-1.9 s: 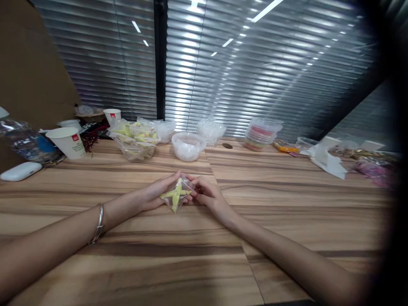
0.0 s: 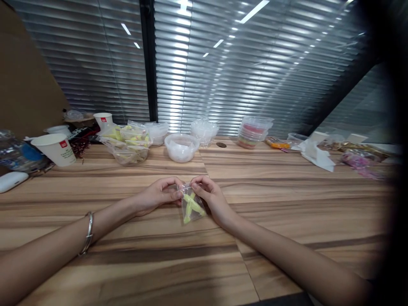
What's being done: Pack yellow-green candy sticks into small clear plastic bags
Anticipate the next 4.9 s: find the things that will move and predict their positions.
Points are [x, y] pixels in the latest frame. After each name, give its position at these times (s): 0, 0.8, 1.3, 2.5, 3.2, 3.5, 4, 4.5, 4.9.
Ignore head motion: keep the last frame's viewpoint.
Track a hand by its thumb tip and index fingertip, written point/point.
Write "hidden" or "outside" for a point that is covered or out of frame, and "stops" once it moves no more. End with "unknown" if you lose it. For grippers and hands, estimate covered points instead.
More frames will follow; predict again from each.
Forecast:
small clear bag with two yellow-green candy sticks: [191, 204] [185, 204] [185, 202] [184, 206] [182, 208] [185, 203] [184, 206] [183, 211] [182, 213]
left hand: [183, 194]/[183, 193] [183, 193]/[186, 184] [182, 189]/[184, 179] [184, 191]/[186, 181] [184, 194]/[181, 185] [183, 190]/[184, 185] [182, 191]/[181, 193] [186, 195]/[185, 197] [185, 197]/[182, 200]
right hand: [193, 185]/[194, 186] [189, 197]/[190, 199] [193, 189]/[192, 179] [190, 191]/[191, 196] [188, 194]/[190, 197] [192, 190]/[195, 194] [191, 192]/[190, 197] [189, 195]/[187, 200] [186, 198]/[185, 202]

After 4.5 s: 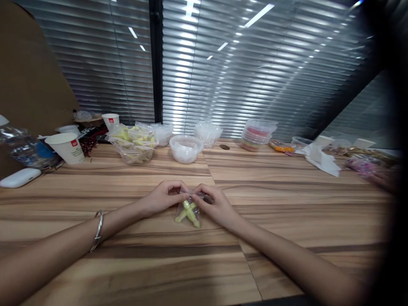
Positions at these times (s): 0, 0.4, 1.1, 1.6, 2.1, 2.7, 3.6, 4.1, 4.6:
small clear bag with two yellow-green candy sticks: [188, 210] [187, 212] [188, 197] [190, 190] [190, 188] [183, 178] [129, 127] [137, 130] [137, 130]
left hand: [191, 195]/[190, 197] [191, 197]/[187, 200] [186, 183]/[185, 191] [189, 192]/[187, 188] [189, 189]/[192, 185] [179, 180]/[185, 169] [128, 131]/[128, 124] [130, 134]/[132, 132] [135, 143]/[135, 128]
right hand: [194, 195]/[192, 200] [191, 198]/[190, 201] [200, 184]/[199, 190] [198, 187]/[196, 182] [193, 193]/[192, 185] [195, 193]/[193, 179] [198, 190]/[193, 182] [197, 192]/[193, 183] [196, 193]/[191, 186]

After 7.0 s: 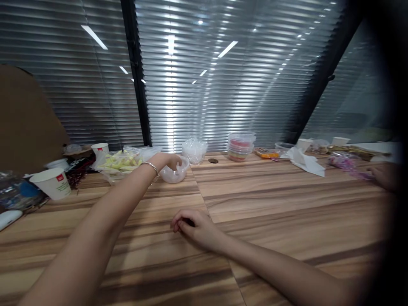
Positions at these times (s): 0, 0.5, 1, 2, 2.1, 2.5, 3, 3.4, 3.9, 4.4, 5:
small clear plastic zip bag: hidden hidden [181, 163] [195, 202] [188, 198] [185, 190] [181, 201] [187, 204] [185, 198] [184, 199] [183, 201]
left hand: [177, 172]/[183, 166] [177, 171]/[183, 166] [179, 170]/[185, 160] [196, 216]/[206, 189] [188, 214]/[193, 188] [177, 196]/[179, 194] [173, 193]/[174, 189] [177, 201]/[181, 198] [176, 200]/[180, 188] [178, 202]/[184, 198] [177, 201]/[183, 194]
right hand: [180, 222]/[173, 228] [180, 222]/[174, 230] [180, 222]/[174, 230] [185, 211]/[193, 181] [183, 213]/[186, 188] [189, 204]/[192, 183] [191, 201]/[183, 195] [193, 197]/[183, 195] [187, 202]/[183, 191] [188, 202]/[182, 195] [185, 203]/[182, 201]

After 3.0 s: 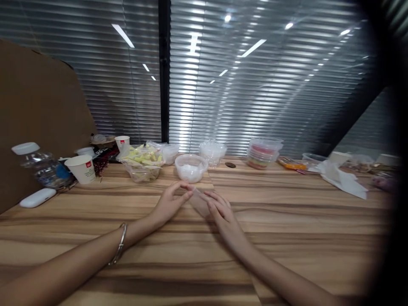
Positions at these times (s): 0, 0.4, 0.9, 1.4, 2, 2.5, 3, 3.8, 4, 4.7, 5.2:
small clear plastic zip bag: [200, 201] [205, 205] [204, 199] [204, 200] [203, 202] [197, 202] [197, 198] [188, 187] [190, 187] [186, 194] [183, 194]
yellow-green candy stick: hidden hidden [270, 191] [270, 191] [270, 191] [270, 191] [254, 185] [221, 201] [225, 196] [212, 192] [209, 201]
left hand: [192, 192]/[193, 188] [196, 201]/[199, 198] [195, 200]/[198, 188] [197, 203]/[203, 199] [196, 201]/[202, 195] [192, 194]/[196, 193] [191, 194]/[195, 194] [183, 185]/[186, 182] [184, 185]/[187, 183] [184, 185]/[184, 188] [185, 187]/[181, 192]
right hand: [210, 203]/[201, 195] [213, 199]/[201, 196] [207, 204]/[202, 191] [209, 204]/[201, 196] [205, 205]/[200, 201] [232, 183]/[227, 183] [251, 190]/[249, 190] [223, 192]/[223, 197] [226, 192]/[226, 196] [221, 195]/[223, 194] [217, 203]/[218, 203]

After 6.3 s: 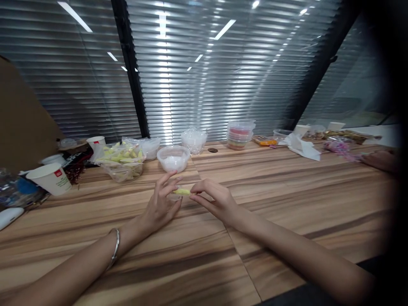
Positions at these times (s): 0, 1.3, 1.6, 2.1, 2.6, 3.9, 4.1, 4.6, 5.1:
small clear plastic zip bag: [173, 194] [181, 194] [183, 196] [184, 188] [185, 190] [178, 187] [179, 188] [185, 195] [193, 213]
yellow-green candy stick: [182, 192] [180, 193] [180, 194] [182, 185] [183, 185] [174, 183] [175, 185] [184, 195] [191, 217]
left hand: [180, 200]/[181, 190] [188, 203]/[185, 184] [183, 203]/[186, 187] [177, 188]/[170, 171] [180, 190]/[177, 181] [175, 185]/[175, 180] [175, 186]/[174, 182] [181, 194]/[179, 185] [187, 213]/[188, 201]
right hand: [196, 198]/[193, 196] [193, 193]/[193, 190] [196, 194]/[199, 196] [196, 190]/[201, 194] [197, 189]/[202, 193] [191, 196]/[188, 185] [193, 195]/[189, 187] [197, 190]/[192, 186] [195, 195]/[193, 197]

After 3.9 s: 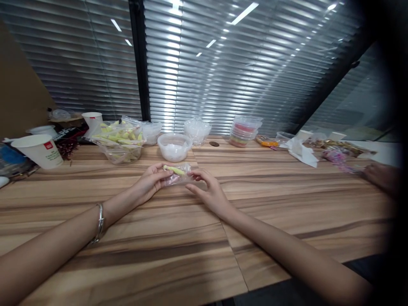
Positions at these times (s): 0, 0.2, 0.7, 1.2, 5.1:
small clear plastic zip bag: [177, 175] [178, 176] [183, 183] [190, 202] [186, 181]
yellow-green candy stick: [175, 170] [175, 172] [184, 183] [189, 206] [189, 185]
left hand: [174, 172]/[174, 167] [174, 174]/[172, 169] [179, 182]/[178, 173] [184, 202]/[185, 190] [217, 258]/[245, 262]
right hand: [190, 185]/[188, 174] [192, 184]/[189, 176] [196, 180]/[192, 175] [194, 185]/[191, 187] [190, 183]/[188, 173]

